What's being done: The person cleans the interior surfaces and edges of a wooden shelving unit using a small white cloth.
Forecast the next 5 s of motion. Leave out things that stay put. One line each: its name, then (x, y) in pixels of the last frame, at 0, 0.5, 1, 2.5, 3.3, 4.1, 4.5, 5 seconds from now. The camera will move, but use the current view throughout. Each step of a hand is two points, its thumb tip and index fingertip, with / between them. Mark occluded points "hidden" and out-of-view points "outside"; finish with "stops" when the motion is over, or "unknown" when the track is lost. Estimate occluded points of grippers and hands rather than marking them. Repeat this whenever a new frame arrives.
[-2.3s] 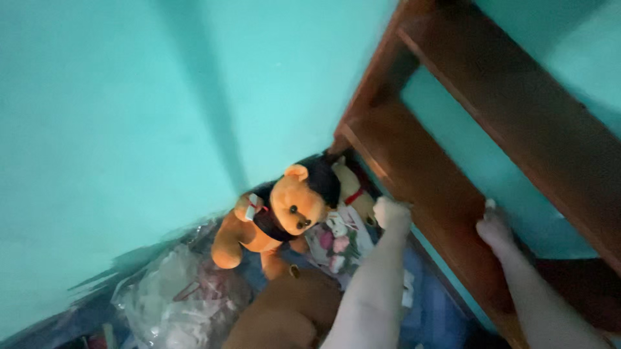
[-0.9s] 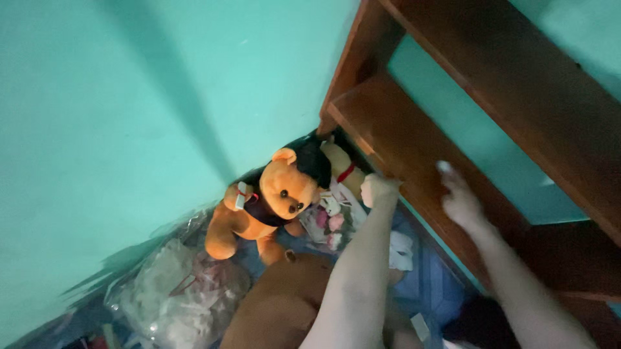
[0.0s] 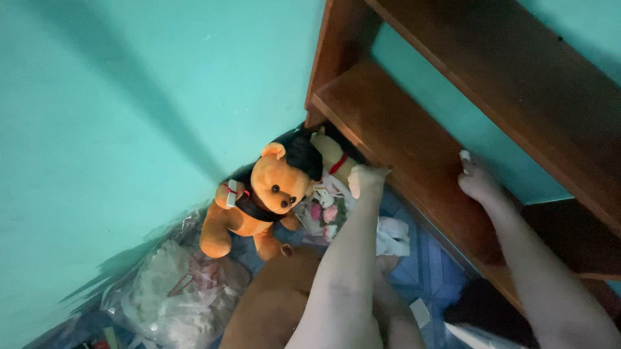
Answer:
small white cloth: (465, 156) (453, 149) (379, 138) (386, 162) (406, 155) (403, 154) (412, 154) (445, 142)
left hand: (390, 168)/(363, 174) (388, 170)/(369, 176) (372, 167)/(363, 172) (379, 189)/(381, 168) (383, 182)/(386, 160) (377, 178)/(384, 155) (376, 178)/(390, 154) (372, 186)/(388, 156)
right hand: (462, 174)/(461, 153) (447, 168)/(451, 150) (390, 161)/(379, 142) (383, 182)/(384, 158) (399, 184)/(405, 155) (408, 189)/(405, 158) (418, 184)/(413, 156) (436, 171)/(441, 144)

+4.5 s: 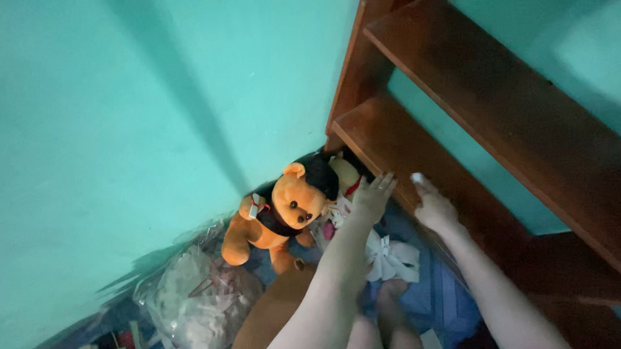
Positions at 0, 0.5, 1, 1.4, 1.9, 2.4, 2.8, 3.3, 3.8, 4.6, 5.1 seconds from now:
small white cloth: (417, 178) (449, 169) (371, 143) (450, 162) (378, 111) (377, 111) (347, 138) (392, 110) (385, 163) (541, 199) (557, 192)
left hand: (382, 197)/(396, 176) (377, 204)/(394, 178) (384, 210)/(391, 189) (378, 210)/(392, 182) (387, 207)/(403, 180) (372, 197)/(380, 152) (366, 201)/(369, 176) (367, 203)/(375, 165) (360, 208)/(368, 167) (477, 241)/(518, 202) (464, 233)/(510, 190)
right hand: (421, 207)/(418, 180) (439, 196)/(445, 171) (378, 168)/(374, 144) (430, 172)/(444, 155) (380, 135)/(381, 113) (375, 130)/(376, 111) (354, 157)/(350, 137) (383, 130)/(385, 124) (383, 188)/(388, 169) (526, 214)/(542, 212) (560, 193)/(569, 192)

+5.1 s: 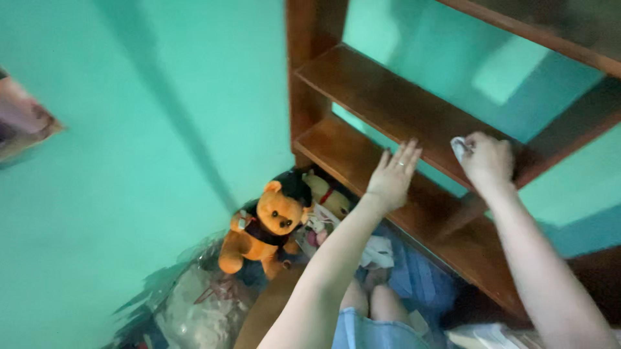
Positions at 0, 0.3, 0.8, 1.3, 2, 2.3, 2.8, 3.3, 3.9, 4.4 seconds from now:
small white cloth: (459, 145) (445, 145) hidden hidden (375, 110) (345, 89) (332, 51) (303, 57) (432, 100) (488, 136)
left hand: (399, 187)/(417, 147) (396, 185)/(412, 146) (396, 183)/(412, 145) (397, 182)/(405, 140) (382, 172)/(379, 132) (369, 164)/(375, 127) (375, 168)/(379, 141) (379, 161)/(384, 142) (383, 163)/(387, 126) (430, 193)/(438, 146)
right hand: (460, 145)/(467, 143) (447, 155)/(449, 144) (462, 133)/(468, 116) (462, 149)/(474, 128) (383, 119)/(375, 108) (350, 93)/(343, 85) (334, 60)/(336, 51) (302, 72)/(307, 57) (434, 108)/(437, 95) (492, 136)/(499, 135)

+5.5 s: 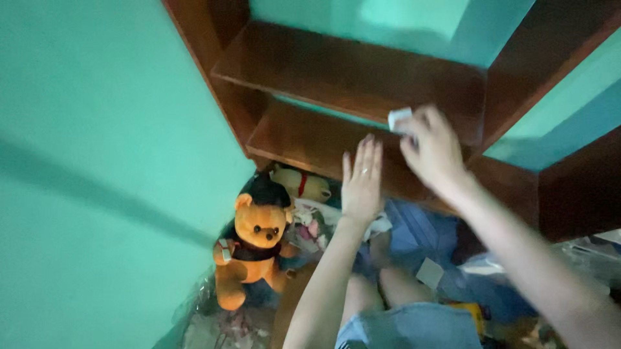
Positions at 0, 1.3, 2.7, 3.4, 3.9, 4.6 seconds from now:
small white cloth: (400, 119) (373, 143) (351, 151) (324, 132) (303, 104) (273, 63)
left hand: (380, 183)/(375, 141) (325, 192)/(316, 164) (329, 166)/(318, 138) (319, 134)/(303, 116) (310, 114)/(296, 95) (231, 110)/(211, 97)
right hand: (408, 140)/(401, 128) (367, 153)/(364, 141) (366, 176)/(350, 154) (335, 158)/(321, 140) (325, 117)/(322, 110) (278, 72)/(272, 53)

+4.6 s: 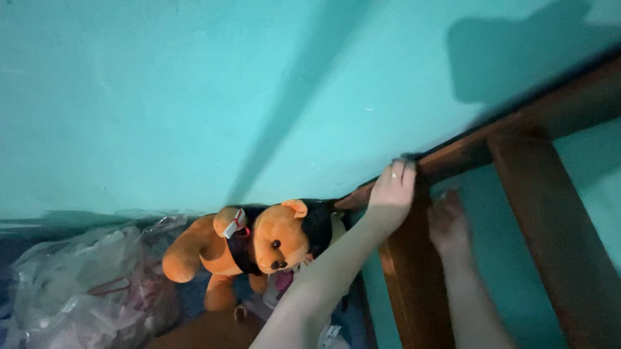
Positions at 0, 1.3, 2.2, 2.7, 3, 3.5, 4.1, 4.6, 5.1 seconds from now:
small white cloth: (444, 192) (459, 163) (376, 196) (440, 324) (437, 311) hidden hidden hidden hidden
left hand: (409, 183)/(414, 159) (427, 168)/(431, 153) (421, 167)/(428, 148) (392, 288)/(391, 274) (395, 315)/(398, 299) outside outside outside outside
right hand: (443, 202)/(449, 186) (432, 198)/(455, 164) (373, 216)/(375, 215) (410, 300)/(416, 287) (425, 335)/(434, 309) outside outside outside outside

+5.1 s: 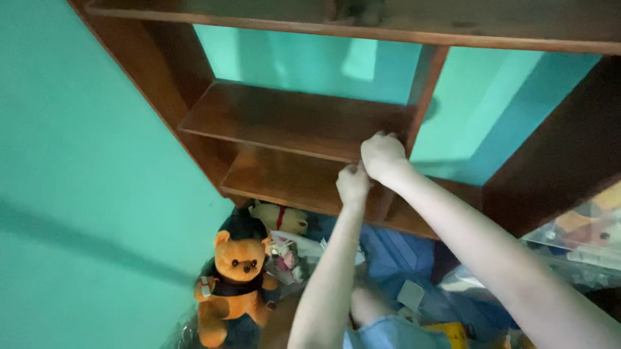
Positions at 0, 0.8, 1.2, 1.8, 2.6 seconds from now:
small white cloth: hidden hidden (331, 127) (402, 127) (504, 168)
left hand: (361, 158)/(366, 172) (348, 153)/(340, 146) (331, 148)/(321, 145) (378, 138)/(361, 122) (479, 181)/(470, 163)
right hand: (374, 162)/(377, 155) (356, 139)/(363, 125) (339, 133)/(338, 126) (405, 132)/(406, 128) (514, 178)/(521, 166)

